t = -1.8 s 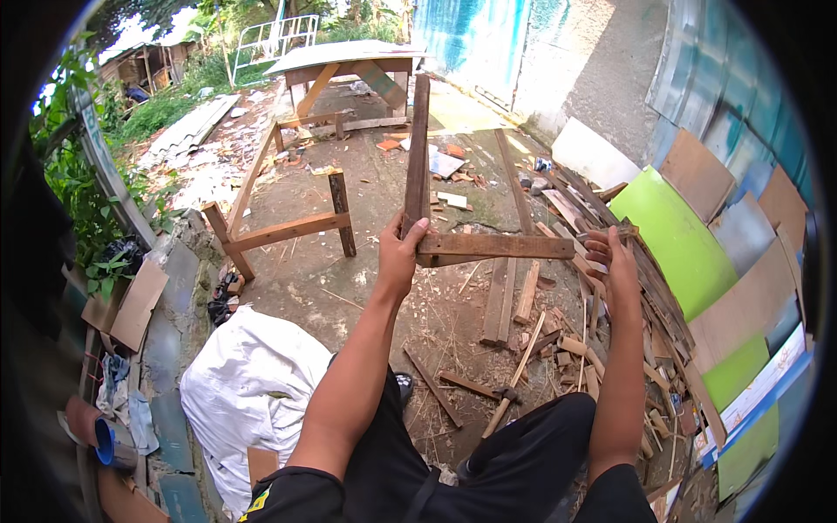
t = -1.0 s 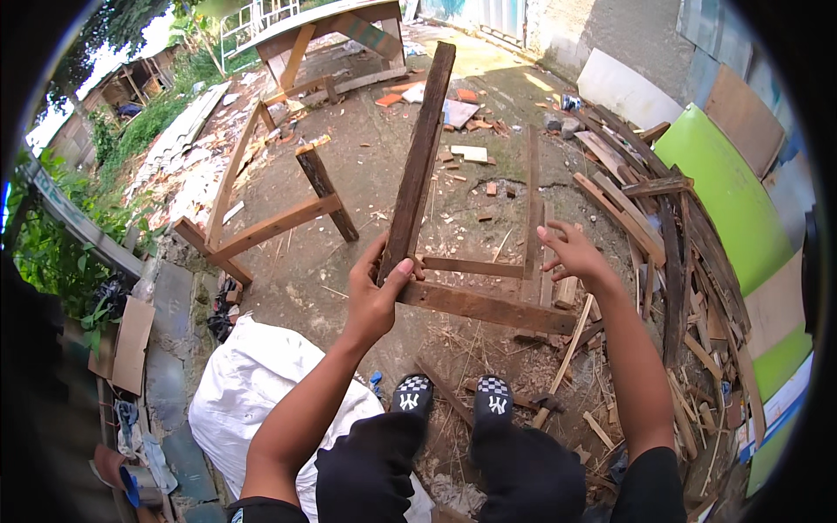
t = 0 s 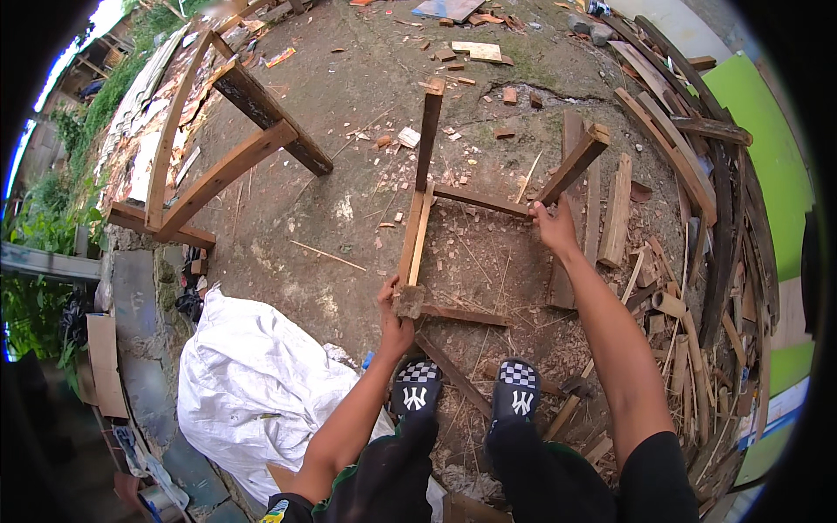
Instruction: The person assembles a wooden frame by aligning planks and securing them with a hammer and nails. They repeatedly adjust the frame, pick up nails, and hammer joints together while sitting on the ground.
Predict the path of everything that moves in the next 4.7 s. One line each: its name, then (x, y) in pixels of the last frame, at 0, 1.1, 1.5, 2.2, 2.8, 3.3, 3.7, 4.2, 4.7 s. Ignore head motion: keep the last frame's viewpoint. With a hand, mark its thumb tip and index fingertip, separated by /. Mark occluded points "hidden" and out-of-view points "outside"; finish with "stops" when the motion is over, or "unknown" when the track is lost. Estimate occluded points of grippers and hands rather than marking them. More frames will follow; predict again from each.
claw hammer with wooden handle: (570, 403) (570, 403) (570, 403) (570, 403) (577, 401) (597, 389) (561, 360) (550, 354) (547, 346)
left hand: (411, 300)/(397, 282) (416, 303)/(403, 297) (415, 303)/(404, 298) (419, 308)/(406, 298) (422, 306)/(410, 298) (413, 308)/(405, 306) (414, 308)/(404, 296) (410, 307)/(399, 296) (403, 306)/(392, 295)
right hand: (532, 200)/(548, 183) (506, 318)/(510, 322) (511, 327)/(513, 320) (537, 334)/(534, 319) (567, 409)/(577, 414) (589, 398)/(585, 396) (559, 370)/(562, 359) (551, 359)/(548, 349) (547, 354)/(543, 344)

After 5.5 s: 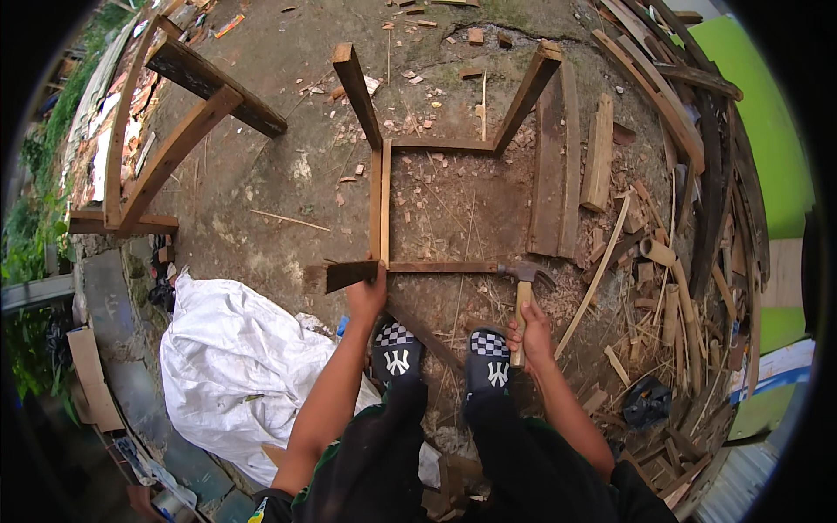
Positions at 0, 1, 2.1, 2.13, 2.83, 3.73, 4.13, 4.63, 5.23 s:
wooden frame with three legs: (381, 203) (375, 201) (369, 202) (368, 202) (360, 200) (370, 174) (367, 150) (396, 161) (404, 167)
claw hammer with wooden handle: (524, 294) (527, 293) (558, 300) (558, 299) (540, 285) (553, 299) stops
left hand: (383, 263)/(370, 252) (375, 261)/(364, 251) (373, 269)/(355, 251) (373, 271)/(354, 252) (371, 270)/(347, 249) (384, 264)/(369, 227) (383, 263)/(391, 216) (415, 286)/(432, 254) (419, 234)/(412, 213)
right hand: (534, 300)/(533, 287) (529, 299)/(527, 286) (553, 310)/(565, 297) (553, 310)/(564, 298) (531, 297)/(536, 278) (455, 262)/(435, 242) (434, 258)/(420, 238) (421, 262)/(412, 247) (437, 272)/(424, 261)

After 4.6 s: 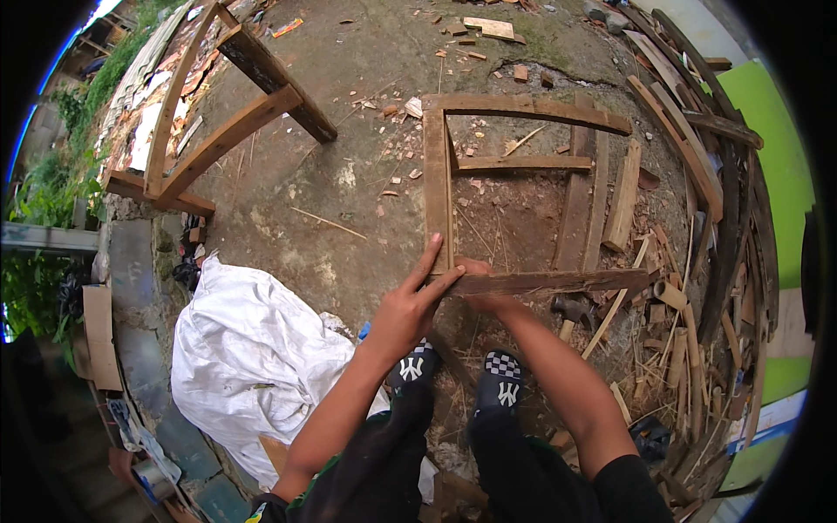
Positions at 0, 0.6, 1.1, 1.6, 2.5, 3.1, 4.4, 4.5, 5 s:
wooden frame with three legs: (437, 183) (444, 189) (447, 192) (446, 194) (453, 199) (461, 203) stops
claw hammer with wooden handle: (569, 324) (569, 324) (569, 324) (569, 324) hidden hidden (620, 354) (584, 341) (535, 337)
left hand: (442, 299)/(462, 270) (453, 251)/(446, 232) (454, 256)/(448, 236) (457, 258)/(451, 238) (453, 311)/(462, 282) (459, 312)/(466, 289) (456, 309)/(479, 268) stops
right hand: (447, 280)/(440, 266) (460, 292)/(449, 280) (464, 297)/(454, 284) (460, 304)/(459, 287) (497, 310)/(478, 274) (508, 315)/(483, 282) (612, 368)/(616, 338) (583, 364)/(590, 328) (537, 361)/(541, 340)

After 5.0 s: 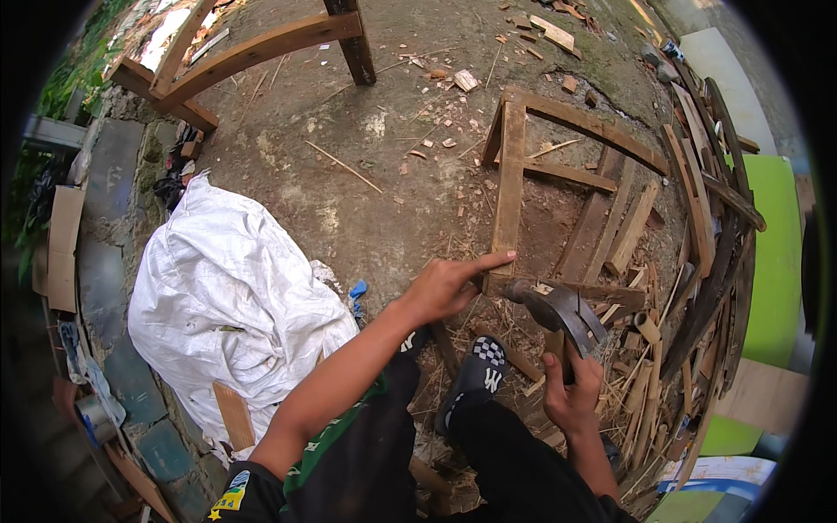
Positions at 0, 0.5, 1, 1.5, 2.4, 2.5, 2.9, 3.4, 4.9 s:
claw hammer with wooden handle: (557, 332) (567, 333) (538, 323) (558, 327) (556, 512) (561, 501) (537, 483) (559, 481) (518, 470)
left hand: (470, 290)/(510, 255) (468, 287)/(505, 253) (469, 284)/(501, 252) (460, 276)/(484, 232) (584, 518)/(589, 494) (593, 505)/(588, 482) (570, 485)/(558, 464) (593, 472)/(584, 463) (547, 400)/(545, 376)
right hand: (550, 356)/(558, 337) (547, 355)/(555, 332) (538, 350)/(545, 336) (548, 351)/(559, 321) outside/(563, 512) outside/(568, 508) (521, 499)/(547, 482) (542, 489)/(567, 473) (512, 474)/(526, 467)

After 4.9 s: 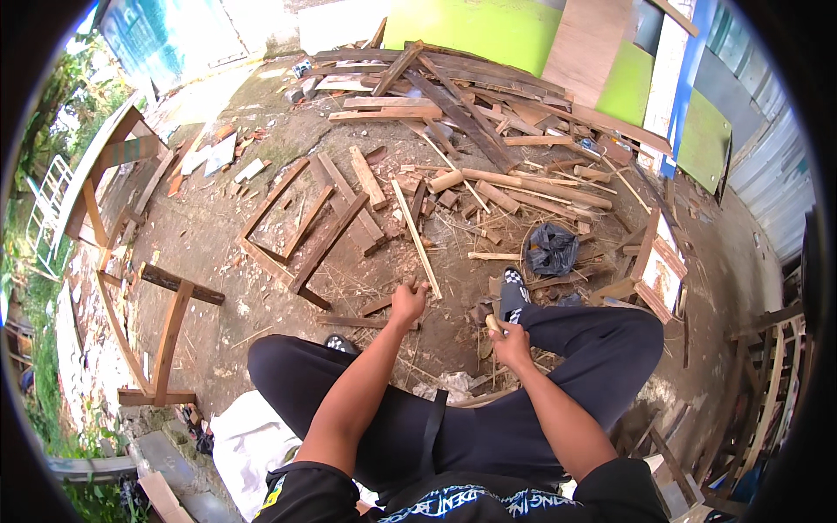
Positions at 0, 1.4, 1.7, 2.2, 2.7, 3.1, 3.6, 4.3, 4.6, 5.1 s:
claw hammer with wooden handle: (494, 326) (455, 314) (461, 326) (456, 322) (455, 327) (461, 317) (467, 268) (214, 298) (199, 286) (277, 298)
small metal nail: hidden hidden hidden hidden hidden (559, 294) (522, 217) (307, 189) (289, 244) (303, 277)
left hand: (426, 285)/(415, 280) (470, 310)/(457, 312) (467, 328)/(463, 320) (468, 326)/(459, 321) (464, 329)/(457, 324) (467, 320)/(460, 312) (480, 267)/(472, 257) (223, 267)/(208, 255) (207, 264)/(200, 260) (286, 283)/(281, 277)
right hand: (489, 332)/(495, 318) (565, 303)/(567, 301) (563, 310)/(566, 304) (560, 307)/(563, 305) (559, 306)/(561, 305) (561, 296)/(564, 295) (525, 214)/(525, 211) (312, 186)/(310, 177) (291, 244)/(289, 239) (308, 276)/(303, 272)

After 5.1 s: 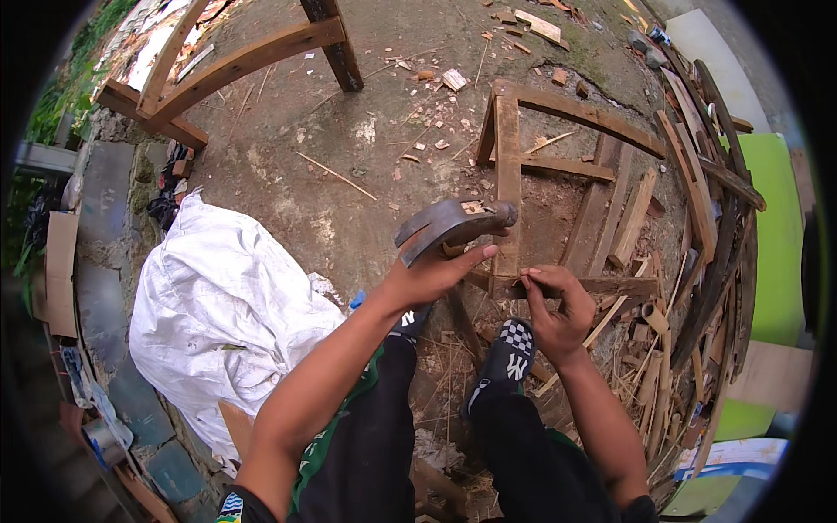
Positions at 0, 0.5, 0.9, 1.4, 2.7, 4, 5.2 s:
claw hammer with wooden handle: (452, 239) (468, 251) (465, 251) (462, 249) (458, 257) (602, 261) (569, 322)
left hand: (495, 251)/(494, 223) (508, 264)/(500, 232) (504, 266)/(497, 232) (504, 264)/(495, 228) (494, 262)/(486, 239) (512, 288)/(542, 232) (493, 293)/(499, 281)
right hand: (526, 281)/(533, 275) (516, 287)/(525, 288) (515, 288)/(522, 287) (512, 289)/(519, 288) (509, 291)/(516, 288) (561, 302)/(574, 272) (545, 335)/(549, 307)

